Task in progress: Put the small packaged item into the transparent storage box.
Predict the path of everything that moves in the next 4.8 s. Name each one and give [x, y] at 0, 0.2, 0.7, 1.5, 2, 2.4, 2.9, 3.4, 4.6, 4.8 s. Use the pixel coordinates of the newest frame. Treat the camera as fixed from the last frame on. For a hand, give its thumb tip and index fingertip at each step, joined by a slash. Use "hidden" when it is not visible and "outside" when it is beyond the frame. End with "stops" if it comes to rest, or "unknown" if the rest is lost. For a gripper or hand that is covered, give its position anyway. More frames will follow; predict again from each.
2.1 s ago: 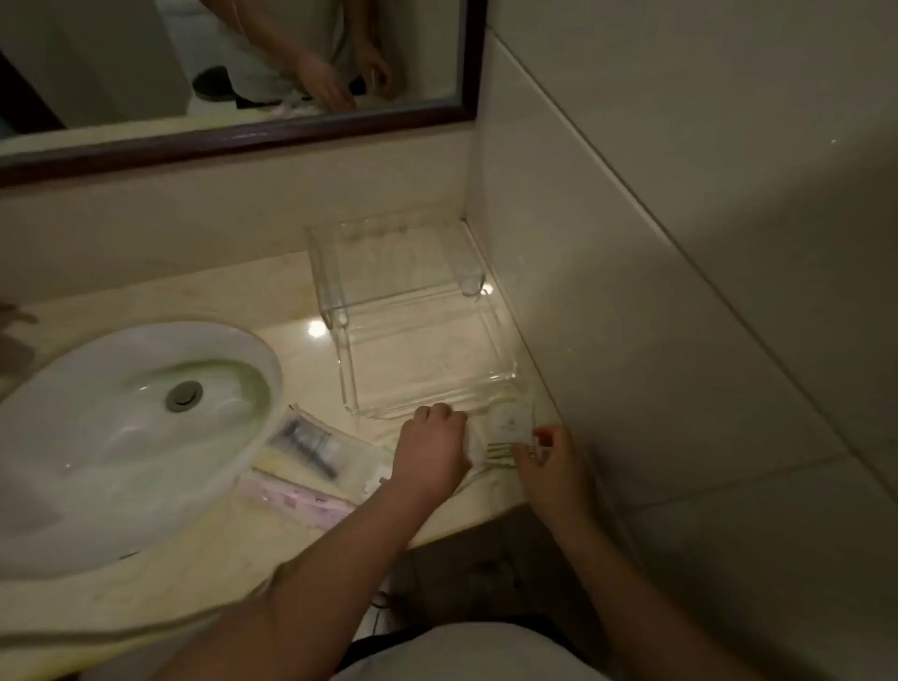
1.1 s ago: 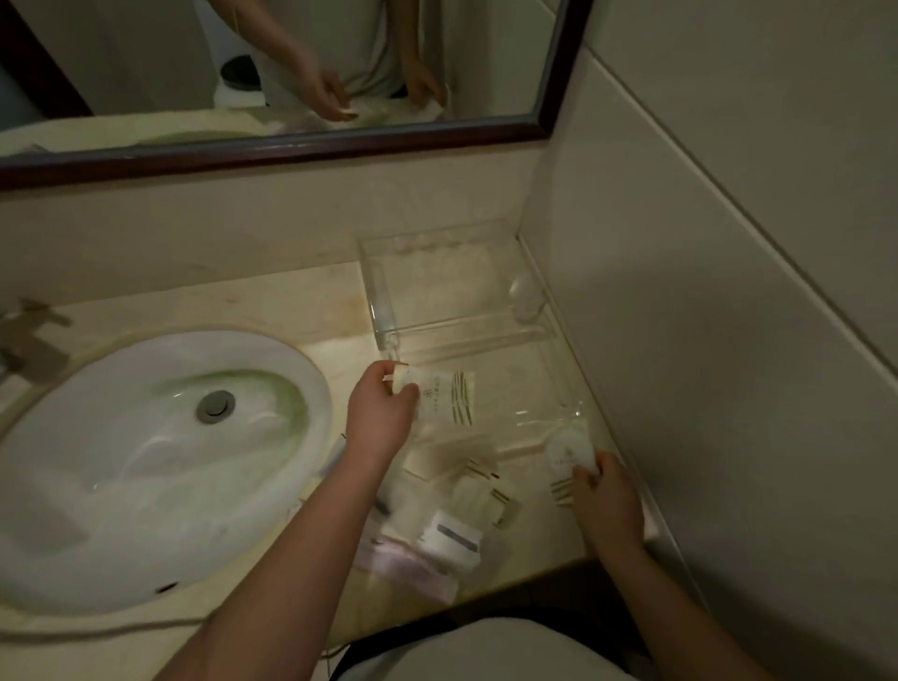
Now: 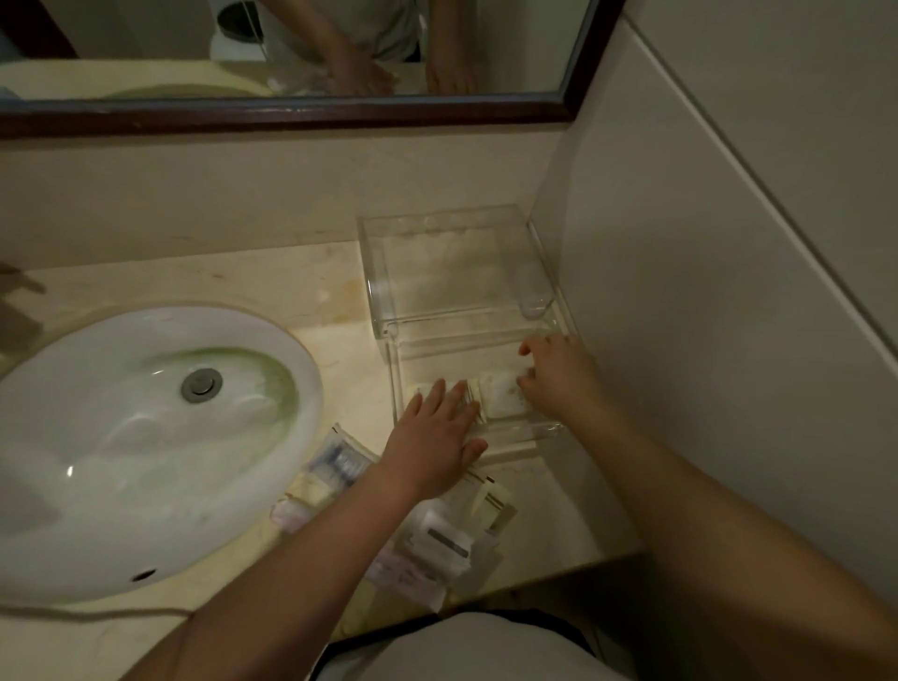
white sachet with green stripes: hidden hidden hidden [476, 489] [477, 481] [433, 419] [421, 383] [439, 352] stops
white sachet with green stripes: [485, 507] [485, 507] [485, 507] [556, 485] [568, 490] [515, 453] [503, 408] [537, 370] [499, 351] [490, 351]
left hand: [482, 439]/[475, 397] [482, 437]/[476, 396] [431, 451]/[449, 446] [465, 487]/[427, 469] [468, 478]/[455, 485] [402, 417]/[395, 434] [385, 376]/[378, 393] [419, 341]/[409, 344] [463, 394]/[462, 362] [460, 393]/[460, 361]
right hand: [522, 374]/[522, 353] [502, 401]/[502, 379] [516, 414]/[516, 417] [578, 477]/[577, 475] [584, 475]/[579, 473] [541, 452]/[544, 461] [521, 405]/[531, 390] [555, 365]/[563, 358] [500, 357]/[505, 341] [494, 357]/[498, 342]

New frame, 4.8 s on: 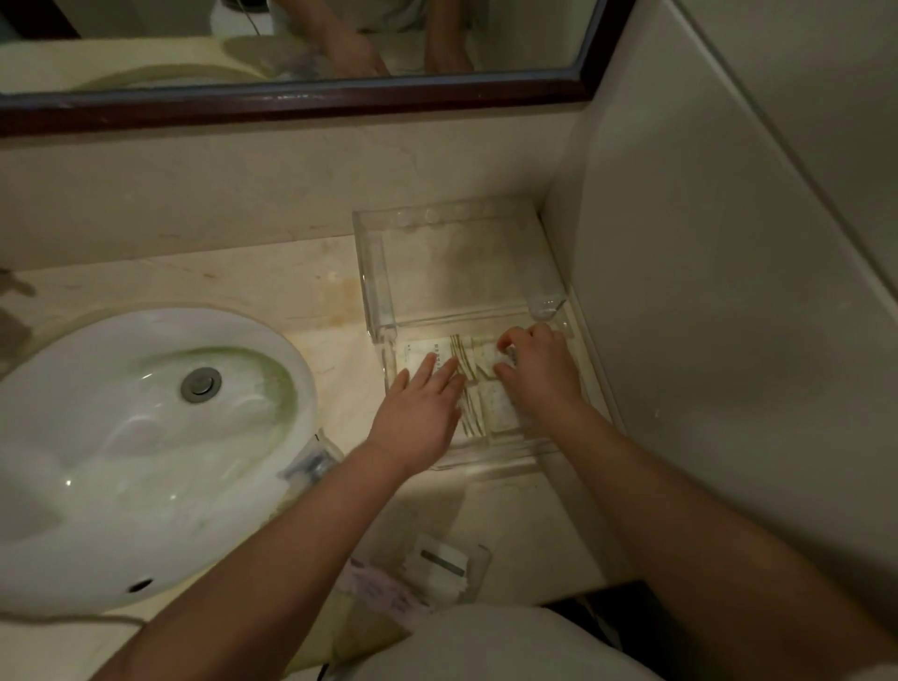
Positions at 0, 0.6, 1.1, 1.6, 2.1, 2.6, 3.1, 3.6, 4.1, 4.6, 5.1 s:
long pink package: [376, 593] [376, 593] [345, 618] [322, 663] [317, 580] [449, 436] [499, 395] [492, 406] [502, 411] [507, 420] [506, 422]
clear packet with white contents and gray strip: [439, 566] [439, 566] [432, 558] [449, 540] [461, 503] [571, 442] [592, 416] [590, 402] [578, 354] [563, 350] [486, 363]
left hand: [460, 405]/[461, 368] [357, 494]/[395, 462] [378, 652]/[389, 595] [375, 609]/[368, 594] [307, 453]/[311, 470] [391, 386]/[393, 404] [443, 378]/[446, 395] [461, 423]/[466, 423] [460, 397]/[457, 387] [453, 404]/[466, 417] [518, 463]/[495, 410]
right hand: [498, 364]/[503, 347] [446, 448]/[453, 423] [422, 591]/[443, 525] [443, 575]/[463, 556] [453, 514]/[450, 495] [557, 450]/[549, 437] [579, 416]/[580, 411] [582, 407]/[581, 397] [574, 361]/[570, 354] [572, 359]/[562, 357] [495, 350]/[496, 347]

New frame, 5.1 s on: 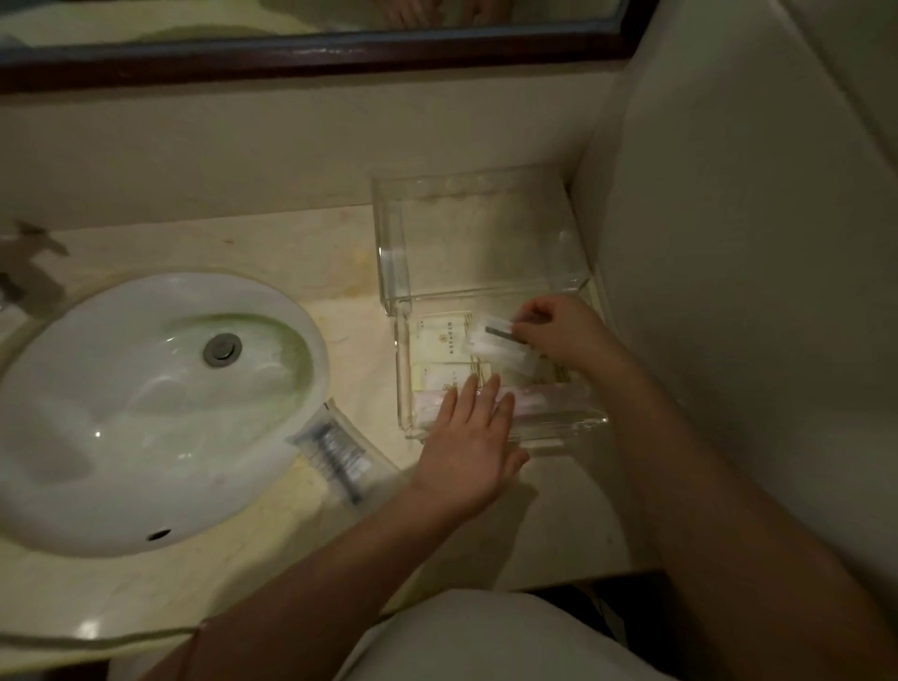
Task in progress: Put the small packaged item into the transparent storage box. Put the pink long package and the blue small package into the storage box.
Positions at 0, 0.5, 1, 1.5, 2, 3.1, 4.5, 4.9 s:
long pink package: [516, 402] [484, 406] [483, 419] stops
clear packet with white contents and gray strip: [501, 341] [447, 340] [442, 353] stops
small packet with blue razor: [344, 454] [344, 454] [352, 461] [361, 469] [268, 505] outside [283, 388] [327, 342]
long pink package: outside outside outside outside outside outside [495, 454] [538, 366]
left hand: [527, 445]/[508, 390] [500, 458]/[481, 399] [356, 444]/[371, 406] [337, 457]/[310, 452] [232, 500]/[222, 500] outside [264, 416]/[273, 409] [312, 363]/[318, 353]
right hand: [510, 328]/[512, 325] [450, 327]/[456, 317] [440, 351]/[448, 334] [404, 445]/[409, 433] [305, 485]/[313, 461] outside [583, 484]/[584, 478] [614, 397]/[606, 373]

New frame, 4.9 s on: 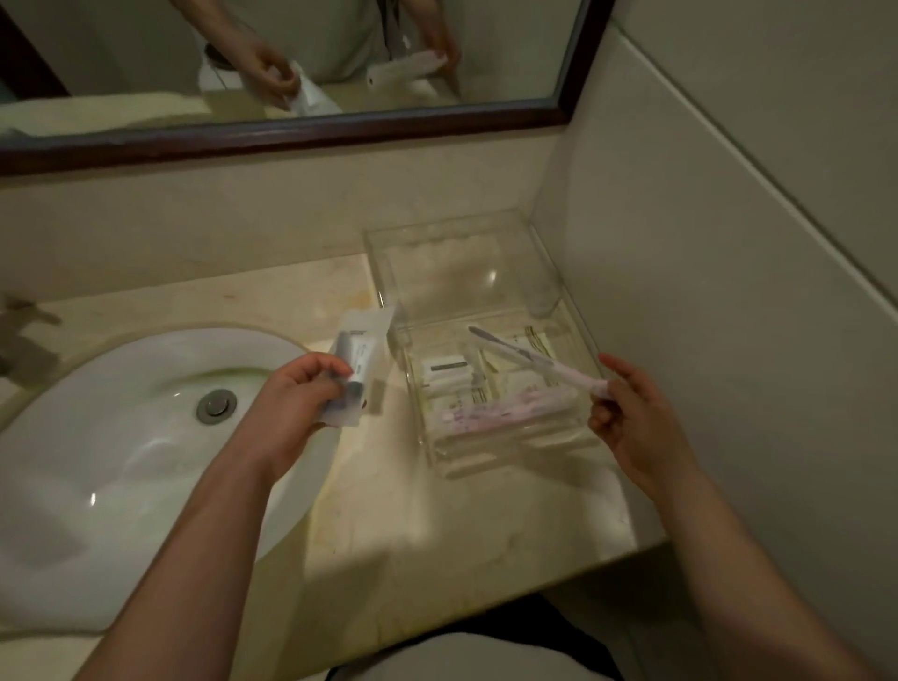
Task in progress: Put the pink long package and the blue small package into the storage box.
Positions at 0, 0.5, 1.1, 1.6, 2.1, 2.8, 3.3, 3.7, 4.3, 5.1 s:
small packet with blue razor: [356, 364] [393, 325] [396, 328] [433, 293] [520, 336] [518, 340] [517, 344] [503, 348] stops
long pink package: [540, 364] [509, 386] [516, 369] [516, 386] [510, 398] [506, 399] [504, 400] [489, 399] [490, 410] [514, 404]
left hand: [340, 387]/[350, 375] [383, 350]/[392, 336] [392, 352]/[397, 337] [413, 311]/[410, 290] [507, 327]/[517, 316] [497, 332]/[501, 322] [482, 330]/[485, 330] [450, 329]/[467, 320] [495, 445]/[470, 390] [340, 457]/[308, 421]
right hand: [605, 383]/[596, 364] [563, 342]/[556, 354] [561, 340]/[557, 348] [467, 377]/[474, 368] [461, 407]/[444, 382] [479, 396]/[467, 380] [497, 385]/[477, 376] [480, 378]/[469, 376] [496, 397]/[500, 384] [367, 439]/[361, 411]

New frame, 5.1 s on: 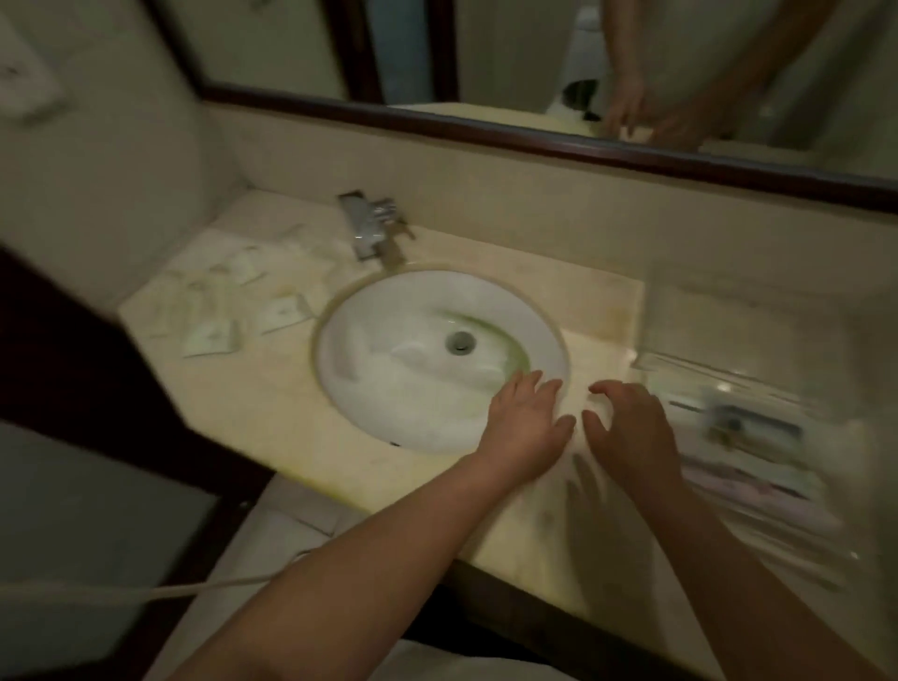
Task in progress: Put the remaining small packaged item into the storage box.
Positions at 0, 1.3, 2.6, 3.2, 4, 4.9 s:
white sachet with green stripes: [210, 337] [168, 282] [633, 431] [719, 453] [706, 452] [667, 448]
white sachet with green stripes: [285, 312] [229, 290] [719, 506] [807, 476] [780, 466] [684, 465]
left hand: [568, 415]/[553, 377] [208, 303]/[203, 310] [637, 406]/[639, 408] [709, 430]/[710, 439] [721, 510]/[722, 462] [343, 358]/[336, 332]
right hand: [589, 419]/[593, 395] [281, 321]/[297, 297] [741, 541]/[738, 519] [837, 506]/[830, 482] [754, 493]/[775, 469] [426, 374]/[431, 344]

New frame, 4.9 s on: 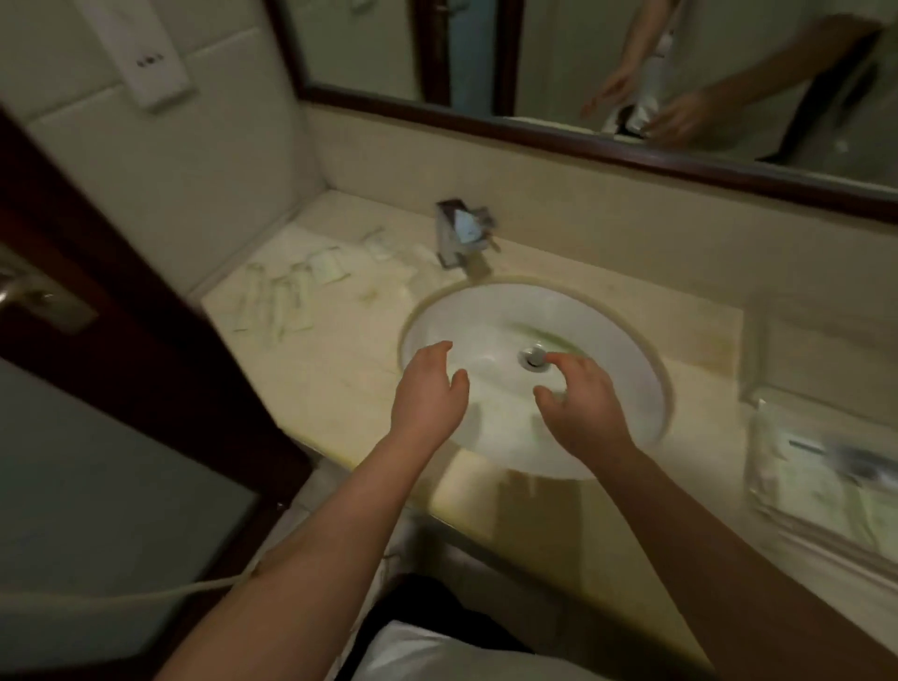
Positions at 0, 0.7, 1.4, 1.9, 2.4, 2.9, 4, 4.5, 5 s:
white sachet with green stripes: [326, 265] [332, 262] [329, 249] [337, 256] [400, 288] [535, 408] [825, 456] [825, 443] [838, 445]
white sachet with green stripes: [379, 244] [379, 244] [383, 237] [391, 249] [443, 304] [588, 439] outside outside outside
left hand: [459, 369]/[447, 341] [331, 280]/[331, 262] [324, 255]/[323, 257] [323, 233]/[345, 246] [386, 254]/[402, 267] [531, 366]/[549, 380] [798, 434]/[800, 432] [797, 419]/[789, 419] [806, 426]/[799, 426]
right hand: [542, 392]/[545, 361] [371, 271]/[385, 260] [376, 251]/[384, 251] [391, 239]/[396, 242] [444, 280]/[445, 281] [577, 444]/[576, 423] outside outside outside

